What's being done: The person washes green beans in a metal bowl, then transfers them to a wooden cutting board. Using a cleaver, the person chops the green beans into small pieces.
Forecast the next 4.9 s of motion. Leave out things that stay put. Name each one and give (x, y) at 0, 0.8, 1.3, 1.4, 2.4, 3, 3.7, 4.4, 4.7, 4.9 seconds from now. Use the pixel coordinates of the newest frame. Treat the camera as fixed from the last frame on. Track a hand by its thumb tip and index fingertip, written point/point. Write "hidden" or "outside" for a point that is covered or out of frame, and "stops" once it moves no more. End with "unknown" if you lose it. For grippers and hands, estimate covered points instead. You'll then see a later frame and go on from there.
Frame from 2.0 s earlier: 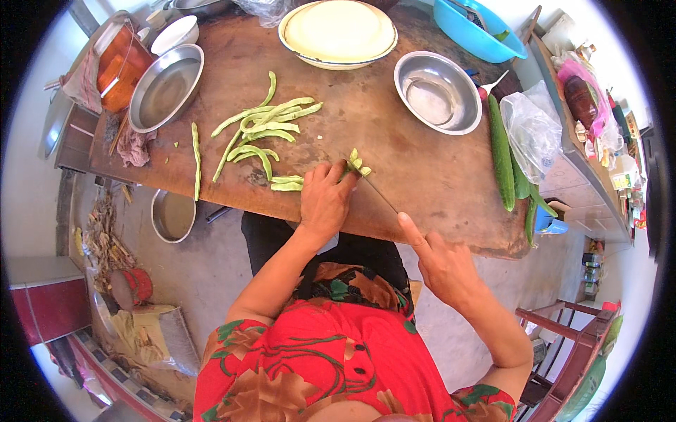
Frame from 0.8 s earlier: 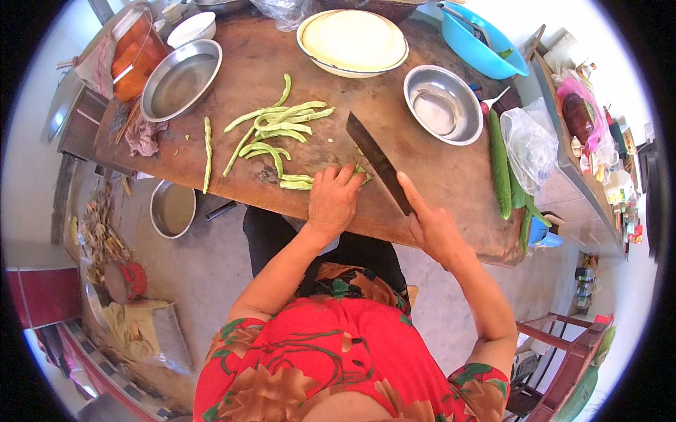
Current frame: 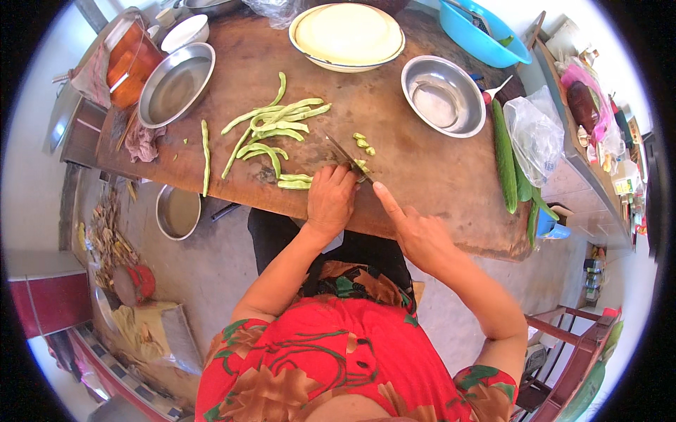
cleaver with wooden handle: (357, 166) (372, 188) (356, 167) (365, 169) (348, 170) (367, 173) (360, 182) (359, 166) (355, 182) (350, 183)
small bundle of green beans: (304, 181) (305, 183) (303, 184) (302, 183) (300, 188) (318, 184) (304, 185) (314, 184) stops
left hand: (355, 189)/(357, 176) (352, 190)/(353, 179) (352, 194)/(350, 180) (352, 196)/(350, 178) (345, 193)/(344, 181) (352, 188)/(346, 176) (348, 190)/(345, 180) (349, 192)/(344, 180) (341, 191)/(335, 177) (342, 193)/(338, 180)
right hand: (406, 229)/(381, 185) (414, 252)/(398, 205) (397, 224)/(379, 177) (402, 219)/(386, 171) (396, 238)/(376, 189) (409, 230)/(393, 179) (411, 245)/(389, 198) (400, 219)/(382, 174) (406, 237)/(382, 192) (404, 244)/(376, 202)

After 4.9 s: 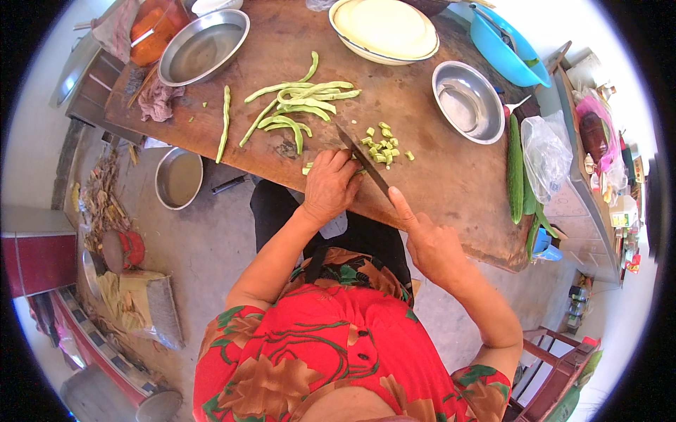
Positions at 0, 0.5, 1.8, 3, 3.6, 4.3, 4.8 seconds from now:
cleaver with wooden handle: (371, 169) (377, 152) (376, 160) (354, 150) (364, 170) (372, 155) (352, 161)
small bundle of green beans: (332, 167) (337, 167) (350, 166) (351, 167) (347, 163) (343, 164) (340, 164)
left hand: (358, 179)/(357, 165) (364, 176)/(361, 164) (355, 178)/(351, 161) (352, 176)/(351, 167) (351, 177)/(351, 170) (344, 177)/(340, 162) (340, 174)/(340, 166)
right hand: (415, 236)/(396, 190) (413, 209)/(401, 160) (419, 223)/(405, 170) (396, 208)/(378, 158) (403, 231)/(387, 182) (404, 214)/(399, 160) (393, 222)/(376, 170)

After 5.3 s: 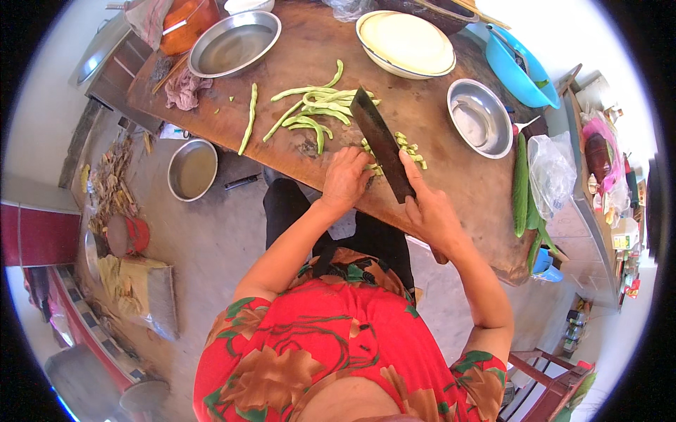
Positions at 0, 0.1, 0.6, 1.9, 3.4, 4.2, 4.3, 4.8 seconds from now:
cleaver with wooden handle: (384, 148) (387, 148) (371, 158) (349, 141) (457, 166) stops
left hand: (369, 174)/(369, 163) (368, 176)/(367, 161) (363, 175)/(363, 168) (352, 176)/(354, 172) (384, 125)/(381, 100) (334, 113)/(334, 99) (331, 111)/(330, 97) (340, 103)/(335, 87)
right hand: (411, 202)/(407, 152) (415, 206)/(411, 155) (402, 212)/(390, 163) (384, 200)/(371, 152) (453, 217)/(460, 188) stops

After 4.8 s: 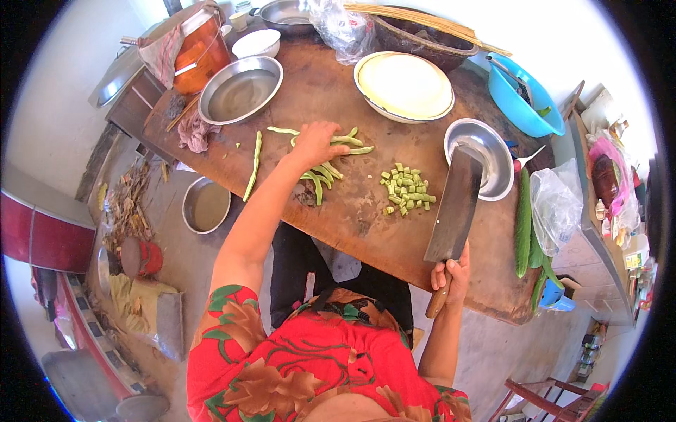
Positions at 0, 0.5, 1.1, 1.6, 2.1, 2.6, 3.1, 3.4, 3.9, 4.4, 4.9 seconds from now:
cleaver with wooden handle: (454, 210) (449, 209) (399, 190) (384, 189) (381, 173) (369, 181) (364, 163) (371, 165) (374, 194) (390, 215) (391, 203)
bunch of long green beans: (322, 151) (322, 168) (322, 174) (321, 174) (320, 172) (317, 173) (316, 172) stops
left hand: (341, 149)/(336, 133) (350, 172)/(349, 155) (357, 182)/(354, 168) (358, 183)/(356, 169) (359, 182)/(356, 166) (359, 182)/(356, 167) (356, 180)/(354, 162) (351, 179)/(348, 161) (353, 179)/(347, 166) (352, 176)/(347, 162) (350, 176)/(346, 155)
right hand: (450, 260)/(459, 231) (445, 262)/(458, 230) (409, 240)/(424, 193) (400, 237)/(402, 190) (401, 214)/(399, 167) (390, 232)/(386, 184) (387, 209)/(381, 164) (393, 217)/(390, 167) (397, 248)/(392, 202) (409, 263)/(413, 215) (409, 257)/(416, 211)

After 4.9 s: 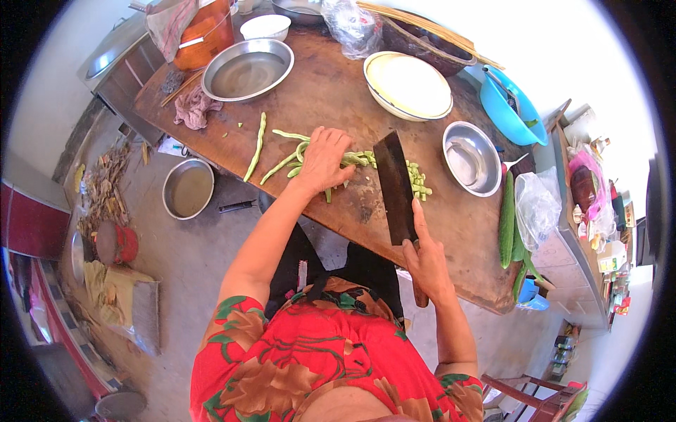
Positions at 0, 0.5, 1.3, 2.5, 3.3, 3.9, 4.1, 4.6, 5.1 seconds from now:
cleaver with wooden handle: (396, 192) (383, 187) (381, 184) (371, 172) (367, 155) (347, 141) (365, 146) (398, 169) (380, 171)
left hand: (351, 165)/(350, 144) (350, 168)/(347, 159) (353, 166)/(350, 158) (348, 165)/(349, 155) (346, 162)/(347, 154) (341, 162)/(342, 155) (343, 161)/(344, 154) (319, 184)/(329, 165) (340, 176)/(335, 162)
right hand: (409, 244)/(420, 200) (396, 238)/(403, 192) (398, 236)/(401, 190) (390, 221)/(389, 174) (389, 203)/(388, 156) (366, 194)/(362, 147) (381, 185)/(381, 140) (406, 224)/(423, 177) (394, 222)/(403, 176)

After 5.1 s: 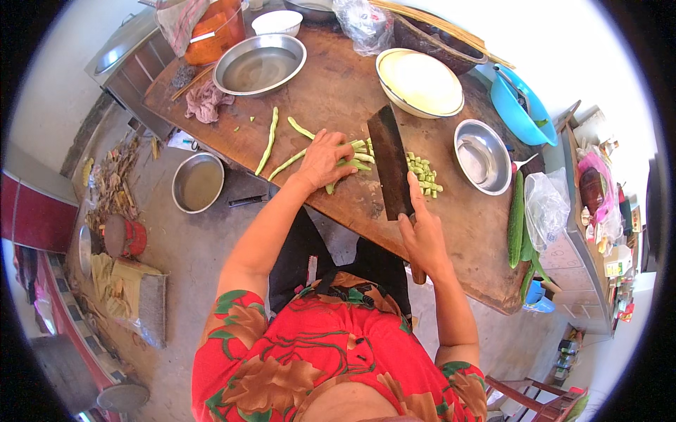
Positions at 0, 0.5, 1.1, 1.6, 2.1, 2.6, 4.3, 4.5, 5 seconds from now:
cleaver with wooden handle: (392, 167) (378, 163) (382, 149) (373, 155) (367, 156) (374, 144) (390, 164) (382, 161) (382, 149)
bunch of long green beans: (331, 160) (331, 162) (331, 161) (328, 161) (329, 162) (328, 160) (347, 166) stops
left hand: (352, 171)/(346, 158) (353, 170)/(349, 157) (353, 168)/(350, 155) (352, 169)/(348, 156) (351, 170)/(348, 158) (349, 165)/(347, 155) (369, 178)/(369, 160) stops
right hand: (405, 218)/(415, 172) (394, 210)/(397, 164) (399, 192)/(400, 147) (398, 203)/(393, 154) (392, 199)/(384, 153) (398, 191)/(396, 141) (412, 210)/(411, 163) (410, 215)/(401, 170) (405, 186)/(400, 143)

